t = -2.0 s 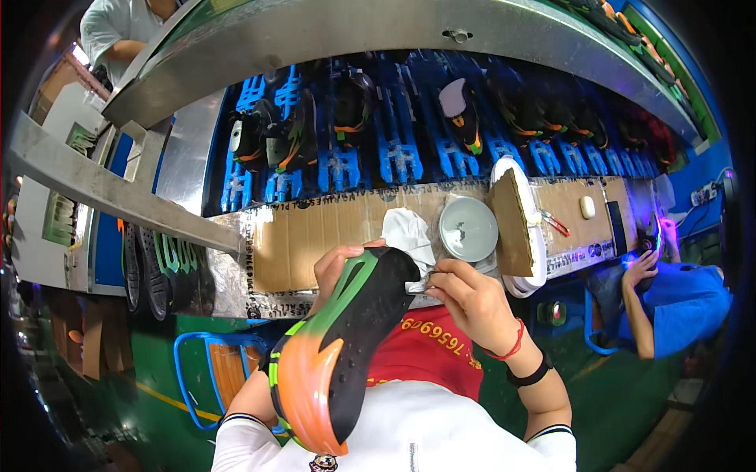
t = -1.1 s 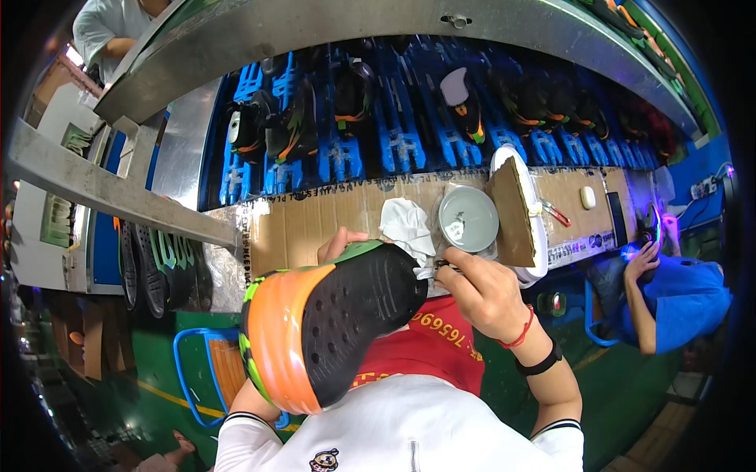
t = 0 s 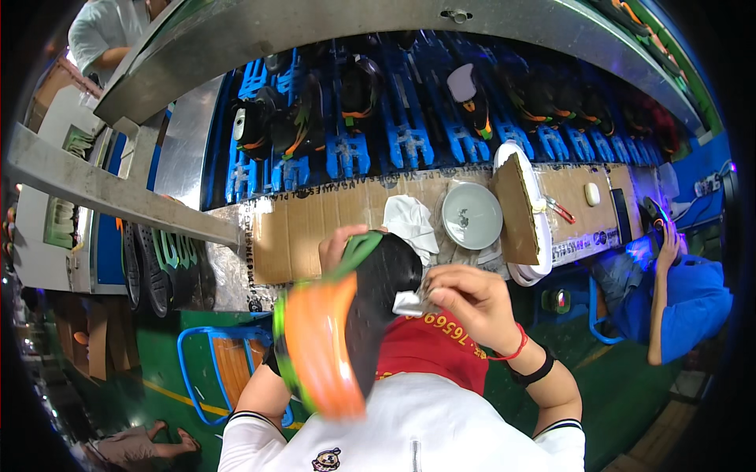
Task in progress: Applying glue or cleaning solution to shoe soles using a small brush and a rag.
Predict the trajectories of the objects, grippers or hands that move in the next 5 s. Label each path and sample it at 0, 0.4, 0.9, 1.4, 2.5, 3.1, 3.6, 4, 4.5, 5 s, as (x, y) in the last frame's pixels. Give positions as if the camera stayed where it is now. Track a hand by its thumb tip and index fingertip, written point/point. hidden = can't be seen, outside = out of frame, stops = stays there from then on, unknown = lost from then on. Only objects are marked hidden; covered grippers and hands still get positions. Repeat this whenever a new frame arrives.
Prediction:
black sole with orange and green trim: (346, 321) (369, 219) (375, 223) (372, 216) (495, 157) hidden hidden hidden hidden hidden
small metal clip with white cloth swab: (413, 302) (418, 262) (415, 254) (418, 278) (562, 274) (532, 279) (457, 292) (441, 301) (420, 303) (423, 307)
stack of black soles with orange and green trim: (170, 268) (170, 268) (170, 268) (170, 268) (170, 268) (170, 268) (170, 268) (162, 251) (187, 281) (277, 260)
left hand: (386, 291)/(380, 236) (389, 323)/(338, 213) (388, 330)/(344, 216) (391, 329)/(338, 216) (473, 297)/(465, 174) (478, 80)/(509, 90) (166, 314)/(184, 308) (174, 277)/(188, 268) (221, 318)/(216, 300) (293, 327)/(292, 300)
right hand: (441, 291)/(439, 286) (437, 265)/(441, 256) (432, 264)/(436, 252) (438, 284)/(439, 271) (577, 275)/(573, 274) (549, 279)/(546, 271) (474, 291)/(469, 281) (461, 298)/(456, 289) (436, 300)/(433, 296) (438, 305)/(438, 302)

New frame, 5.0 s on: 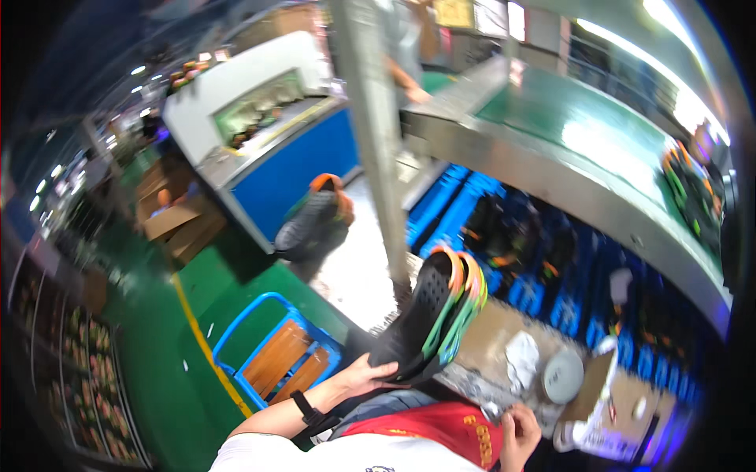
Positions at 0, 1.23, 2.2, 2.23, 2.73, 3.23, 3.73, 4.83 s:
small metal clip with white cloth swab: (494, 412) (507, 406) (556, 369) (556, 371) (553, 372) (534, 382) (517, 387) (530, 387)
stack of black soles with orange and green trim: (432, 316) (490, 318) (539, 310) stops
black sole with orange and green trim: hidden hidden (446, 312) (448, 313) (453, 320) (442, 366) (452, 389) (429, 379)
left hand: (392, 366)/(401, 349) (466, 314)/(487, 334) (463, 391)/(484, 347) (464, 392)/(484, 349) (472, 399)/(491, 337) (491, 339)/(504, 328) (493, 349)/(513, 333) (472, 311)/(507, 336)
right hand: (505, 415)/(506, 414) (517, 411)/(519, 405) (559, 378)/(562, 376) (559, 375)/(562, 375) (557, 380)/(561, 376) (540, 392)/(548, 384) (526, 397)/(531, 388) (537, 402)/(543, 392)

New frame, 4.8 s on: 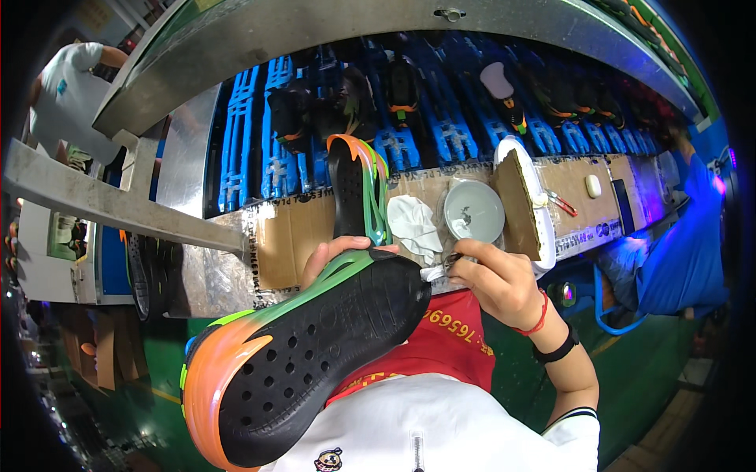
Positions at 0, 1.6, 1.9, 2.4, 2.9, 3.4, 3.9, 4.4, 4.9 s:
small metal clip with white cloth swab: (438, 269) (402, 259) (401, 244) (397, 264) (552, 237) (499, 253) hidden hidden hidden
black sole with orange and green trim: (307, 352) (349, 209) (357, 216) (346, 205) (496, 36) hidden hidden hidden hidden
left hand: (297, 242)/(357, 240) (384, 333)/(325, 213) (383, 343)/(332, 219) (377, 329)/(325, 213) (393, 21)/(488, 39) unknown
right hand: (461, 279)/(459, 267) (425, 259)/(428, 248) (420, 253)/(424, 241) (421, 268)/(420, 257) (561, 245)/(564, 243) (519, 258)/(519, 247) (489, 273)/(487, 267) (463, 277)/(462, 265) (439, 280)/(437, 267)

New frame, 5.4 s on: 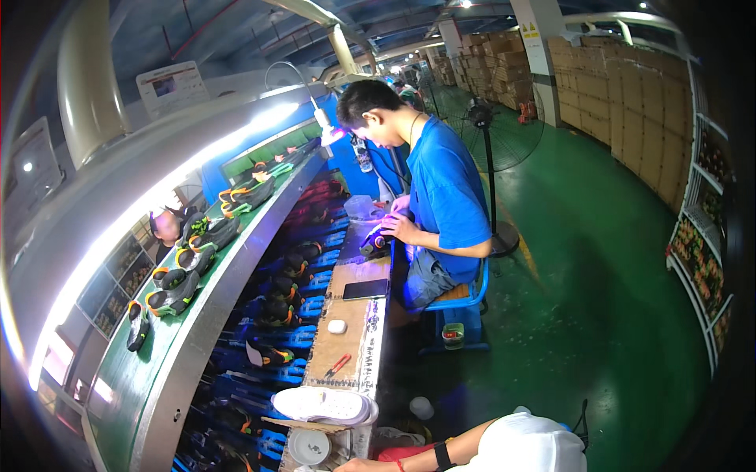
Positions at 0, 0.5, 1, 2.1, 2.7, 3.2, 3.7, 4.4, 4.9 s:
small metal clip with white cloth swab: hidden hidden hidden hidden hidden (311, 452) (314, 452) outside outside
right hand: (340, 364)/(339, 364) (367, 138)/(368, 141) (370, 143)/(372, 137) outside (330, 469)/(330, 464) (315, 450)/(315, 446) (316, 450)/(316, 445) outside outside

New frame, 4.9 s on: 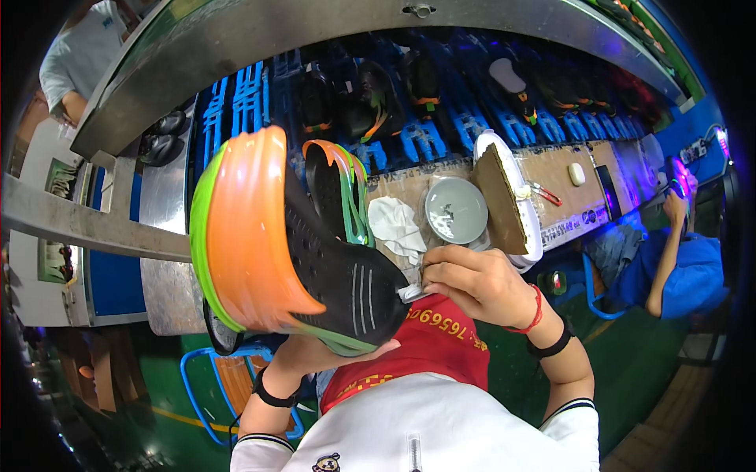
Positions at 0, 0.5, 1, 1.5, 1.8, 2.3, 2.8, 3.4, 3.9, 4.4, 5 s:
small metal clip with white cloth swab: (413, 290) (401, 268) (405, 271) (412, 308) (409, 283) (412, 279) (394, 324) (389, 315) (384, 336) (527, 250) (473, 268)
black sole with orange and green trim: (295, 254) (318, 233) (310, 236) (302, 237) (310, 239) (271, 315) (311, 376) (324, 370) (324, 369) (368, 179) outside
left hand: (390, 349)/(380, 285) (389, 365)/(352, 274) (388, 369)/(351, 276) (387, 361)/(339, 273) (387, 370)/(343, 275) (387, 363)/(378, 281) (264, 313)/(307, 296) (276, 320)/(320, 293) (281, 304)/(324, 284) (417, 324)/(364, 198) (425, 203)/(367, 123)
right hand: (432, 292)/(430, 279) (423, 276)/(424, 262) (427, 277)/(428, 264) (435, 308)/(431, 293) (429, 289)/(430, 276) (434, 285)/(435, 275) (417, 311)/(414, 303) (407, 310)/(406, 301) (407, 329)/(403, 321) (547, 255)/(538, 250) (493, 268)/(492, 262)

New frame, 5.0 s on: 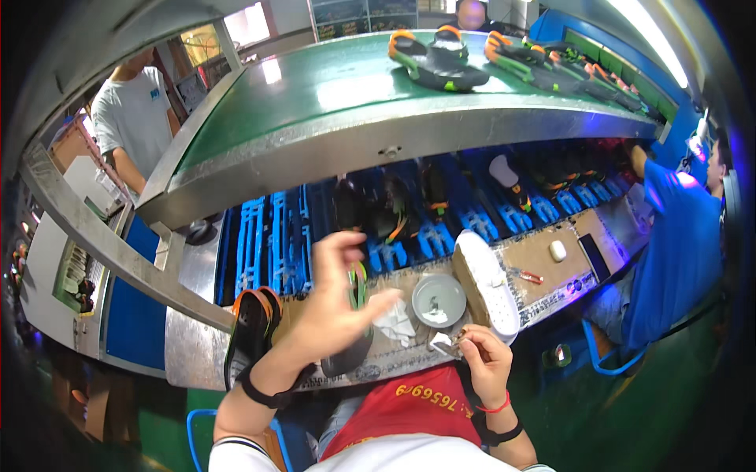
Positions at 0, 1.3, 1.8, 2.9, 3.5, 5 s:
small metal clip with white cloth swab: (445, 342) (431, 306) (400, 343) (399, 343) (393, 352) (388, 370)
black sole with orange and green trim: hidden (317, 305) (301, 371) (299, 385) (316, 395) (316, 399)
left hand: (392, 292)/(353, 238) (276, 335)/(340, 308) (379, 386)/(366, 330) (376, 404)/(357, 326) (388, 384)/(335, 333) (336, 347)/(324, 302)
right hand: (462, 341)/(462, 337) (434, 308)/(440, 306) (413, 339)/(415, 328) (416, 352)/(414, 340) (411, 355)/(408, 346) (404, 364)/(402, 358)

